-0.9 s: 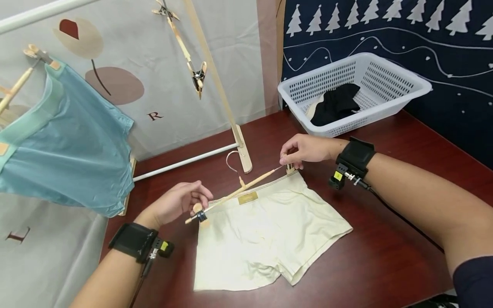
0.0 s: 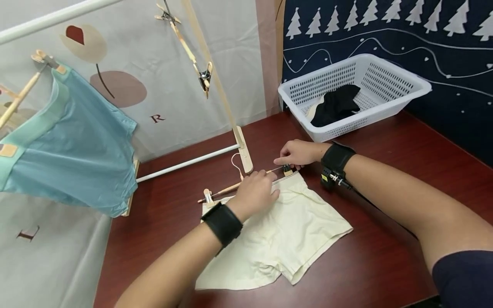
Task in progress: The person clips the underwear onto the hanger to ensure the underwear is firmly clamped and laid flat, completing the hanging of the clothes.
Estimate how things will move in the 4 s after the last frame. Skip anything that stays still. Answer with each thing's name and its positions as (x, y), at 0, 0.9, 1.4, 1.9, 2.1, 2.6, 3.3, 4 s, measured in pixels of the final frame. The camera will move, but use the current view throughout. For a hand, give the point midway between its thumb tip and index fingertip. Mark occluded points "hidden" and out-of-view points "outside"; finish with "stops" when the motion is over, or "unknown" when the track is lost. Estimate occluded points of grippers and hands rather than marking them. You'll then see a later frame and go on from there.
cream boxer shorts: (271, 234) (273, 233) (274, 231) (274, 231) (274, 231) (272, 231) (259, 241) (246, 239)
wooden clip hanger: (239, 186) (246, 175) (245, 174) (245, 178) (244, 180) (234, 185) (212, 191) (225, 186)
left hand: (277, 184) (287, 185) (289, 179) (288, 176) (287, 175) (272, 178) (202, 206) (199, 206)
right hand: (283, 166) (286, 161) (285, 159) (288, 160) (287, 163) (287, 165) (216, 185) (201, 186)

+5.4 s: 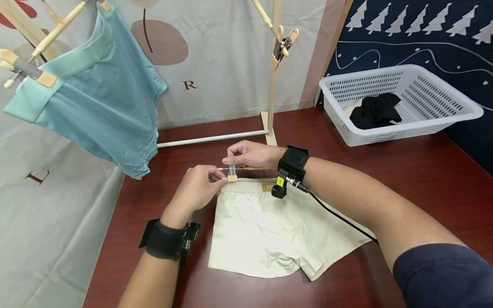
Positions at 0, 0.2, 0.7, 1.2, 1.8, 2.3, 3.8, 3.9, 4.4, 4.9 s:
cream boxer shorts: (273, 227) (273, 227) (274, 226) (274, 225) (273, 229) (283, 226) (167, 126) (143, 103) (138, 97) (125, 99)
wooden clip hanger: (260, 169) (260, 169) (261, 168) (261, 169) (262, 177) (267, 177) (131, 71) (103, 36) (98, 21) (92, 26)
left hand: (228, 183) (227, 181) (229, 181) (229, 179) (227, 172) (227, 187) (95, 96) (70, 71) (55, 39) unknown
right hand: (232, 165) (231, 163) (233, 162) (233, 164) (224, 175) unknown

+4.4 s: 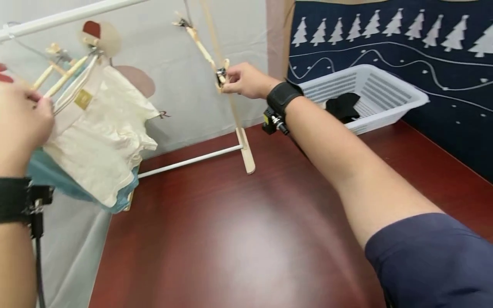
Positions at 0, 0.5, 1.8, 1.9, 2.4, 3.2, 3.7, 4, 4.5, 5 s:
black boxer shorts with cream waistband: (344, 107) (344, 107) (323, 122) (324, 122) (320, 122) (298, 87) (249, 146) (237, 186) (238, 198) (242, 183)
right hand: (223, 88) (225, 89) (316, 112) (318, 116) (329, 125) (307, 71) (253, 125) (240, 165) (231, 171) (260, 143)

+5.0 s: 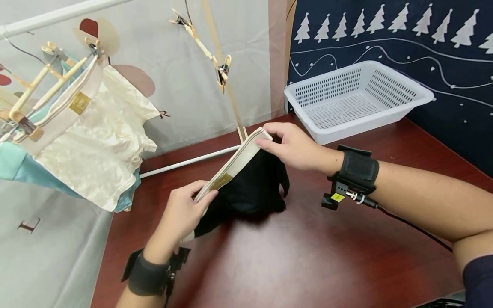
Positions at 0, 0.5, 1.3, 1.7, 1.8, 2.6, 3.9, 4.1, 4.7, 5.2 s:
black boxer shorts with cream waistband: (246, 184) (243, 178) (246, 201) (255, 220) stops
wooden clip hanger: (200, 44) (200, 44) (200, 44) (200, 44) (200, 44) (200, 44) (183, 29) (159, 42) (212, 165) (233, 187)
left hand: (217, 191) (186, 184) (185, 182) (208, 192) (209, 194) (207, 197) (191, 50) (166, 75) (200, 193) (214, 212)
right hand: (265, 142) (276, 130) (291, 157) (290, 173) (288, 174) (291, 171) (292, 173) (293, 173) (274, 140) (263, 155)

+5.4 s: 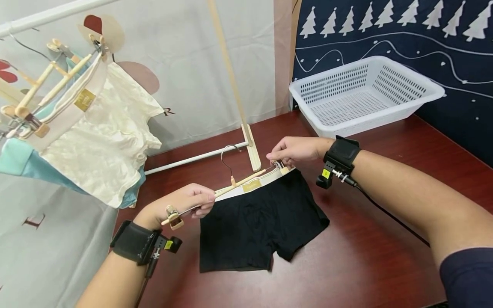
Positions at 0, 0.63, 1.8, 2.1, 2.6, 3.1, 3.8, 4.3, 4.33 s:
black boxer shorts with cream waistband: (260, 219) (260, 219) (273, 219) stops
wooden clip hanger: (234, 186) (241, 169) (241, 170) (242, 170) (243, 171) (244, 171) (242, 177) (237, 179) (235, 179)
left hand: (211, 207) (204, 178) (281, 174) (283, 174) (290, 174) (292, 174) (287, 171) (279, 171) (277, 171)
right hand: (274, 161) (281, 149) (283, 151) (283, 153) (285, 154) (286, 152) (285, 159) stops

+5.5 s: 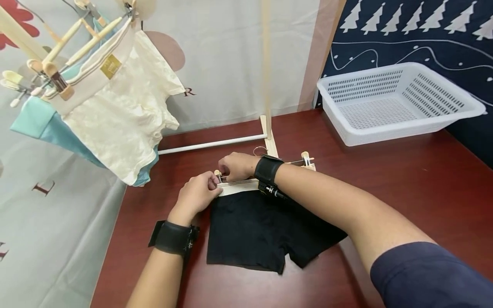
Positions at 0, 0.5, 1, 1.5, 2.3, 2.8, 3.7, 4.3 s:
black boxer shorts with cream waistband: (266, 227) (266, 225) (266, 226) (266, 223) (264, 222) (265, 222) (275, 223) (278, 222)
wooden clip hanger: (250, 179) (248, 170) (222, 164) (222, 166) (245, 170) (246, 173) (264, 171) (265, 171)
left hand: (220, 188) (219, 186) (217, 183) (215, 182) (214, 180) (214, 180) (229, 176) (235, 184)
right hand: (225, 177) (215, 163) (217, 162) (215, 163) (215, 165) (217, 169) (277, 31) (265, 65)

